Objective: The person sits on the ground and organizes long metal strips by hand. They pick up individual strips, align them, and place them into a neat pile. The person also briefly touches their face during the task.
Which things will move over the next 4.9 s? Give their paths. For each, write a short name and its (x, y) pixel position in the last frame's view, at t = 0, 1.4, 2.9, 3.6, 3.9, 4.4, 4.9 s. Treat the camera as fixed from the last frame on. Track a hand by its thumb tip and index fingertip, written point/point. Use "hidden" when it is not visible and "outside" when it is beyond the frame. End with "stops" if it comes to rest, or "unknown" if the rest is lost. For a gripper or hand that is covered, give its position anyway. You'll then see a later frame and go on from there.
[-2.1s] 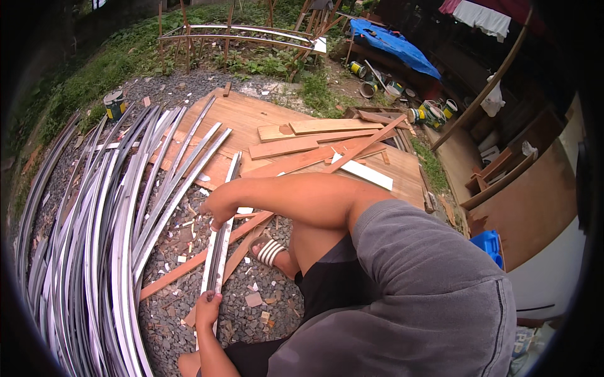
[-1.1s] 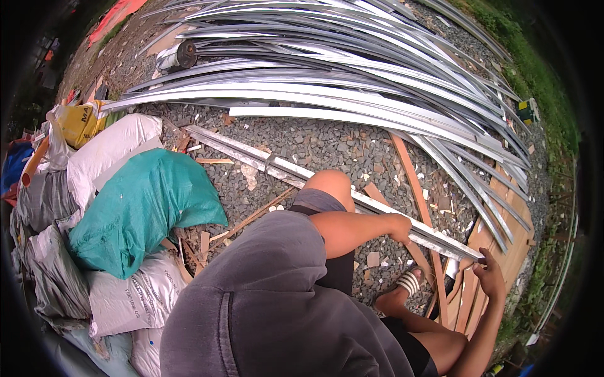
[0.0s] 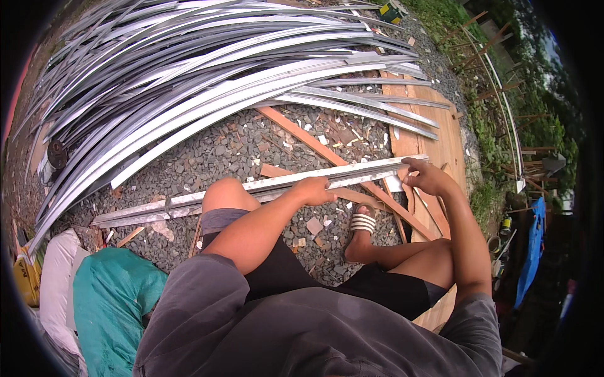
long silver metal strip: (222, 99) (222, 99) (217, 136) (216, 181) (257, 173) stops
long silver metal strip: hidden hidden (161, 131) (161, 131) (161, 131) (161, 131) (249, 103)
left hand: (335, 200)/(324, 188) (328, 185)/(318, 175) (267, 128)/(270, 117) (330, 159)/(332, 150) (324, 155)/(323, 135) (220, 101)/(210, 87) (221, 119)/(213, 112)
right hand: (404, 181)/(405, 160) (406, 181)/(406, 160) (409, 173)/(404, 141) (401, 172)/(400, 145) (402, 173)/(403, 148) (408, 185)/(407, 162) (417, 186)/(417, 162)

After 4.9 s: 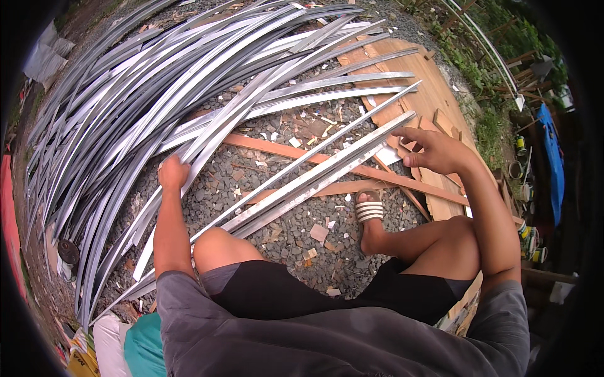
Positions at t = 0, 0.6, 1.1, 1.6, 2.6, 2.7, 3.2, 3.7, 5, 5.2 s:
long silver metal strip: (257, 190) (257, 190) (257, 190) (227, 210) (266, 193) (264, 193) (261, 193) (259, 193) (248, 216) (244, 212)
long silver metal strip: (193, 149) (170, 247) (184, 263) (200, 252) (272, 198) (274, 196) (276, 196) (273, 198) (248, 222) (247, 215)
left hand: (188, 165)/(178, 162) (222, 205)/(222, 197) (234, 211)/(235, 198) (243, 231)/(244, 218) (233, 227)/(231, 208) (233, 224)/(230, 208) (228, 219)/(228, 209) (237, 216)/(231, 212) (256, 223)/(250, 210) (259, 202)/(247, 192)
right hand: (404, 161)/(396, 131) (371, 146)/(360, 112) (313, 139)/(305, 121) (290, 183)/(283, 169) (299, 198)/(283, 176) (294, 198)/(282, 176) (288, 188)/(286, 179) (278, 182)/(282, 177) (308, 184)/(302, 166) (320, 152)/(314, 131)

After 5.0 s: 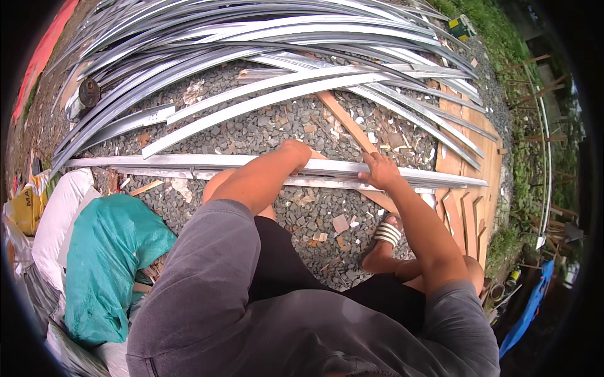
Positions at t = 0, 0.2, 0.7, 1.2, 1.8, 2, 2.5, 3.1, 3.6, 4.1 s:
long silver metal strip: (310, 165) (329, 157) stops
long silver metal strip: (310, 170) (328, 162) stops
shorter white metal strip: (293, 92) (293, 92) (310, 88) (301, 85) (292, 93) (284, 98) (280, 113) (274, 131) (282, 131) (265, 102)
shorter white metal strip: (288, 79) (288, 79) (308, 76) (304, 79) (296, 91) (285, 91) (277, 103) (272, 121) (284, 119) (260, 72)
left hand: (293, 176)/(294, 162) (310, 160)/(304, 145) (294, 91)/(290, 80) (287, 89)/(283, 79) (259, 107)/(255, 99) (244, 118)/(242, 103) (185, 165)/(188, 136) (170, 160)/(168, 132) (194, 131)/(202, 106) (209, 107)/(198, 72)
right hand: (361, 175)/(365, 157) (396, 157)/(400, 138) (436, 211)/(445, 165) (404, 191)/(408, 144) (372, 138)/(375, 108) (360, 129)/(362, 101) (329, 109)/(306, 73) (321, 125)/(291, 103) (344, 137)/(336, 113) (375, 100)/(367, 85)

